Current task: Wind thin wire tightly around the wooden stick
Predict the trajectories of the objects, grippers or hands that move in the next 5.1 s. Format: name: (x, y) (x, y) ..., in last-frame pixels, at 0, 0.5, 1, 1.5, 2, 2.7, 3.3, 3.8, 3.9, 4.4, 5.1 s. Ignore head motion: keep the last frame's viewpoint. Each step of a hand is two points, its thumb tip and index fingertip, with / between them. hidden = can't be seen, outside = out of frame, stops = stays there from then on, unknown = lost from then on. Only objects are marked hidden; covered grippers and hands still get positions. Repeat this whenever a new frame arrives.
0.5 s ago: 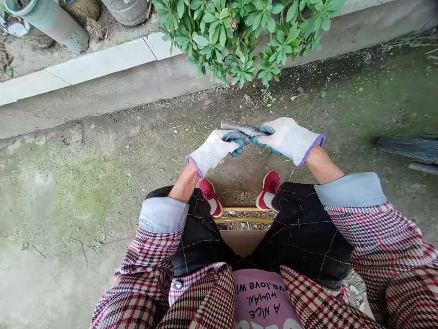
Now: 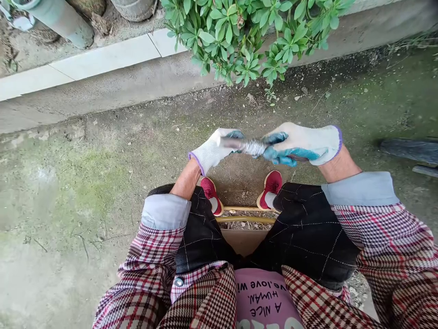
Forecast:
wooden stick wrapped with thin wire: (263, 150) (262, 141) (263, 128) (261, 161) (263, 127) (259, 160) (260, 131) (262, 151) (260, 159) (262, 133) (263, 154)
left hand: (244, 147)/(243, 147) (245, 149)/(250, 149) (247, 144)/(248, 147) (244, 153)/(238, 156) (247, 147)/(253, 149) (239, 143)/(242, 144) (244, 147)/(250, 150) (242, 146)/(241, 147) (241, 146)/(241, 148) (245, 146)/(252, 146) (242, 145)/(244, 144)
right hand: (260, 157)/(268, 158) (260, 148)/(270, 149) (252, 131)/(266, 138) (264, 165)/(271, 166) (257, 134)/(268, 138) (262, 165)/(270, 165) (255, 138)/(265, 142) (256, 158)/(267, 157) (258, 168)/(269, 166) (262, 141)/(272, 142) (259, 165)/(268, 162)

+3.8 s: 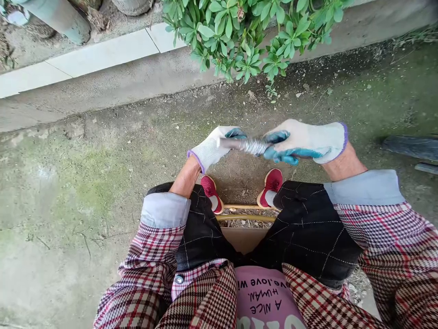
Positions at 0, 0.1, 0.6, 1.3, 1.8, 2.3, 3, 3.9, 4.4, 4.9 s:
wooden stick wrapped with thin wire: (263, 149) (261, 157) (262, 131) (264, 152) (262, 130) (264, 146) (263, 134) (261, 129) (257, 121) (259, 145)
left hand: (242, 143)/(241, 145) (241, 144)/(241, 145) (245, 144)/(253, 143) (242, 143)/(244, 142) (246, 143)/(252, 145) (241, 144)/(240, 145) (245, 141)/(249, 143) (257, 130)/(245, 136) (251, 125)/(244, 128) unknown
right hand: (256, 156)/(267, 155) (258, 166)/(270, 164) (263, 139)/(272, 140) (259, 163)/(269, 160) (262, 137)/(270, 140) (258, 154)/(267, 153) (263, 141)/(271, 143) (252, 133)/(260, 140) (257, 128)/(265, 130) (258, 151)/(267, 156)

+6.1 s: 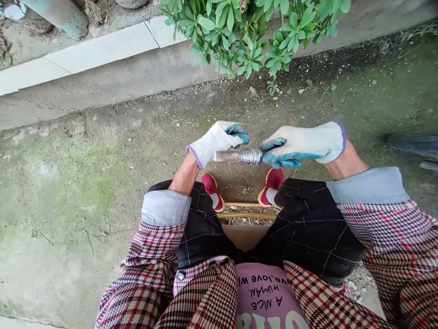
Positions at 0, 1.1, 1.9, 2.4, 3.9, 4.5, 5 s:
wooden stick wrapped with thin wire: (260, 157) (264, 147) (263, 120) (265, 144) (264, 149) (266, 127) (263, 154)
left hand: (244, 140)/(243, 141) (244, 141)/(238, 142) (253, 138)/(251, 141) unknown
right hand: (259, 164)/(269, 163) (263, 153)/(271, 157) (255, 119)/(267, 133) (263, 152)/(269, 154) (265, 157)/(269, 159) (264, 134)/(276, 140) (263, 166)/(271, 161)

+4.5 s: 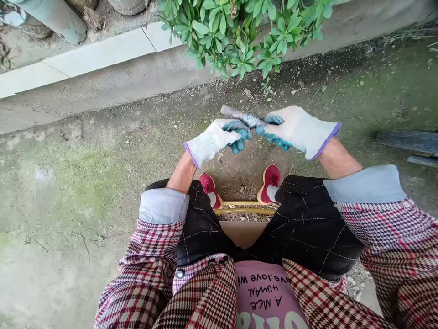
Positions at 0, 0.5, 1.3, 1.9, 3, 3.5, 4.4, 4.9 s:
wooden stick wrapped with thin wire: (259, 123) (256, 146) (253, 116) (251, 155) (251, 156) (255, 130) (252, 157) (252, 127)
right hand: (258, 130)/(269, 135) (255, 156)/(264, 153) (244, 122)/(260, 127) (250, 162)/(263, 161) (250, 161)/(262, 160) (256, 135)/(264, 140) (251, 162)/(262, 162) (250, 132)/(260, 136)

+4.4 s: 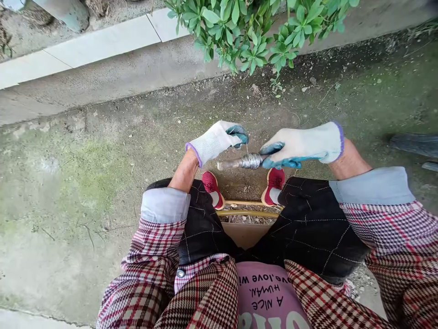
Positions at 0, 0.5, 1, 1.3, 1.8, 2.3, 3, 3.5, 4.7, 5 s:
wooden stick wrapped with thin wire: (260, 161) (262, 127) (264, 147) (261, 153) (263, 122) (264, 142) (264, 123) (263, 145) (263, 129) (268, 113)
left hand: (239, 142)/(244, 144) (248, 139)/(248, 141) unknown
right hand: (260, 166)/(270, 166) (259, 134)/(269, 138) (260, 152)/(268, 155) (261, 158)/(272, 160) (257, 129)/(270, 134) (257, 147)/(268, 151) (258, 131)/(270, 135) (259, 154)/(268, 155) (260, 135)/(271, 139) (258, 111)/(266, 127)

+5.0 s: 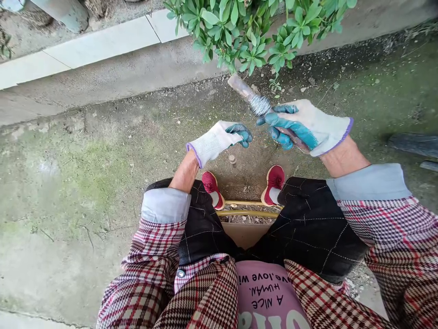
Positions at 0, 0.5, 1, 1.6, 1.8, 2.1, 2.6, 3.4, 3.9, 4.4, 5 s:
wooden stick wrapped with thin wire: (267, 113) (262, 152) (262, 137) (265, 125) (264, 142) (263, 151) (262, 128) (260, 158) (261, 127) (258, 126) (257, 131)
left hand: (247, 138)/(248, 141) (240, 139)/(241, 140) (246, 136)/(253, 136) (248, 136)/(249, 139) (246, 139)/(244, 140) (241, 144)/(242, 147) (247, 137)/(251, 138) (243, 150)/(241, 152) (250, 139)/(248, 140) (251, 130)/(251, 123) (257, 115)/(245, 135)
right hand: (257, 111)/(265, 127) (259, 160)/(272, 159) (263, 142)/(271, 145) (257, 129)/(271, 136) (260, 153)/(270, 153) (265, 155)/(274, 158) (259, 135)/(269, 138) (260, 165)/(268, 163) (259, 134)/(268, 138) (247, 135)/(261, 141) (242, 133)/(243, 133)

